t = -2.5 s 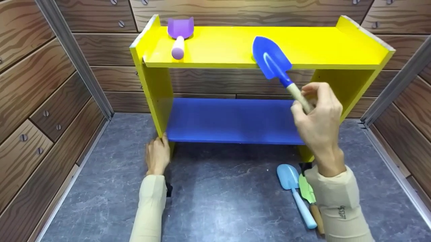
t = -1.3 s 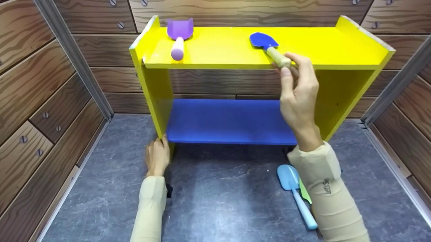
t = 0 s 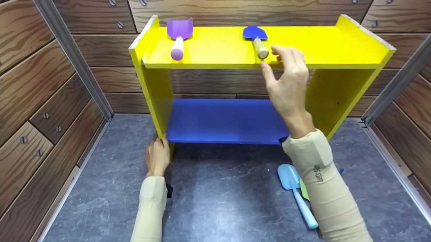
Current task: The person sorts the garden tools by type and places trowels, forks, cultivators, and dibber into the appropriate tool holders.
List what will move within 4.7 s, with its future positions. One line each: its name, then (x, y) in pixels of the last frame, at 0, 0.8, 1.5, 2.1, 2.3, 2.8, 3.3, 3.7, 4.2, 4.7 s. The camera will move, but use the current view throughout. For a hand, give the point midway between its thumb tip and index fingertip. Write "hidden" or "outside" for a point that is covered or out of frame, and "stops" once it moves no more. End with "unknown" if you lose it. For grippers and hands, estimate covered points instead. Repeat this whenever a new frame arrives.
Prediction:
right hand: (270, 60) (288, 78) (295, 97) (298, 109) (298, 113) (301, 121) (305, 132) (309, 139) (312, 147) (316, 155)

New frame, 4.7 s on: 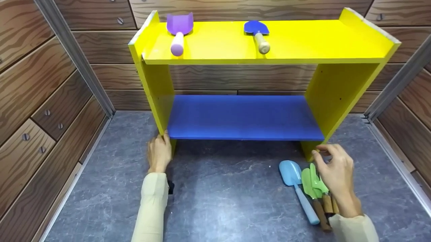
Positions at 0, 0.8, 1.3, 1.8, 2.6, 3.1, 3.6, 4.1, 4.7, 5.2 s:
light blue trowel: (296, 186) (296, 186) (296, 186) (296, 186) (296, 186) (295, 186) (293, 186) (299, 179) (304, 174) (308, 171)
right hand: (318, 151) (322, 168) (318, 182) (312, 193) (306, 207) (306, 207) (307, 198) (312, 193) (316, 189) (318, 187)

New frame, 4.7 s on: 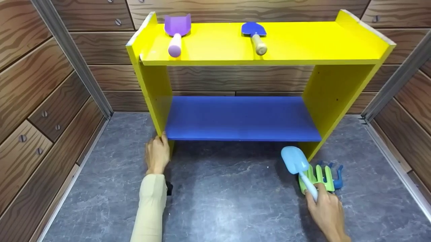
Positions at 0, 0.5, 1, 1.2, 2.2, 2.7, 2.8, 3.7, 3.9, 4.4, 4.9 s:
light blue trowel: (302, 174) (305, 171) (306, 171) (308, 168) (311, 151) (315, 141) (316, 139) (323, 130) (323, 125) (323, 120) (328, 113)
right hand: (313, 189) (315, 187) (316, 187) (317, 184) (320, 169) (322, 161) (323, 159) (328, 150) (329, 146) (329, 141) (333, 134)

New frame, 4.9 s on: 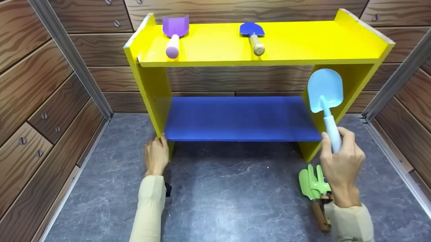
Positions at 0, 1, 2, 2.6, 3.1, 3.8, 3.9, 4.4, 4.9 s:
light blue trowel: (327, 113) (330, 106) (340, 76) (341, 62) (333, 51) (323, 38) (321, 37) stops
right hand: (332, 134) (335, 127) (360, 101) (372, 77) (369, 62) (349, 52) (349, 50) (345, 49) (349, 59)

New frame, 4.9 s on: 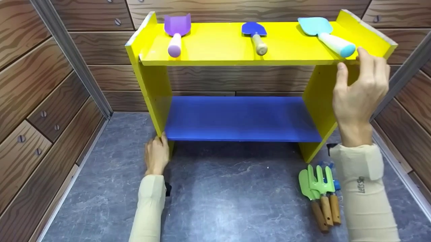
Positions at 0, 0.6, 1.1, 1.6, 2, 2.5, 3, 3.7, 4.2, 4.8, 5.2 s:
right hand: (351, 60) (348, 86) (343, 108) (343, 124) (340, 136) (336, 148) (335, 160) (332, 174) (328, 183) (329, 193) (327, 198)

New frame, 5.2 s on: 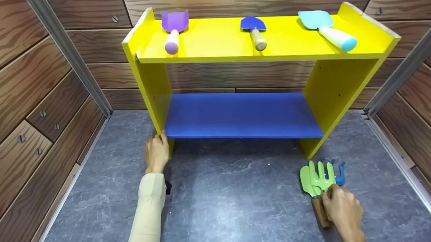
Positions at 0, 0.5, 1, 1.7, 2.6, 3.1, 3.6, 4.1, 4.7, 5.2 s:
green garden fork with wooden handle: (324, 188) (325, 187) (325, 189) (328, 187) (325, 179) (321, 179) (318, 176) (313, 173) (310, 171) (305, 169)
right hand: (329, 194) (329, 197) (329, 200) (333, 196) (329, 188) (327, 188) (323, 186) (318, 181) (315, 178) (310, 175)

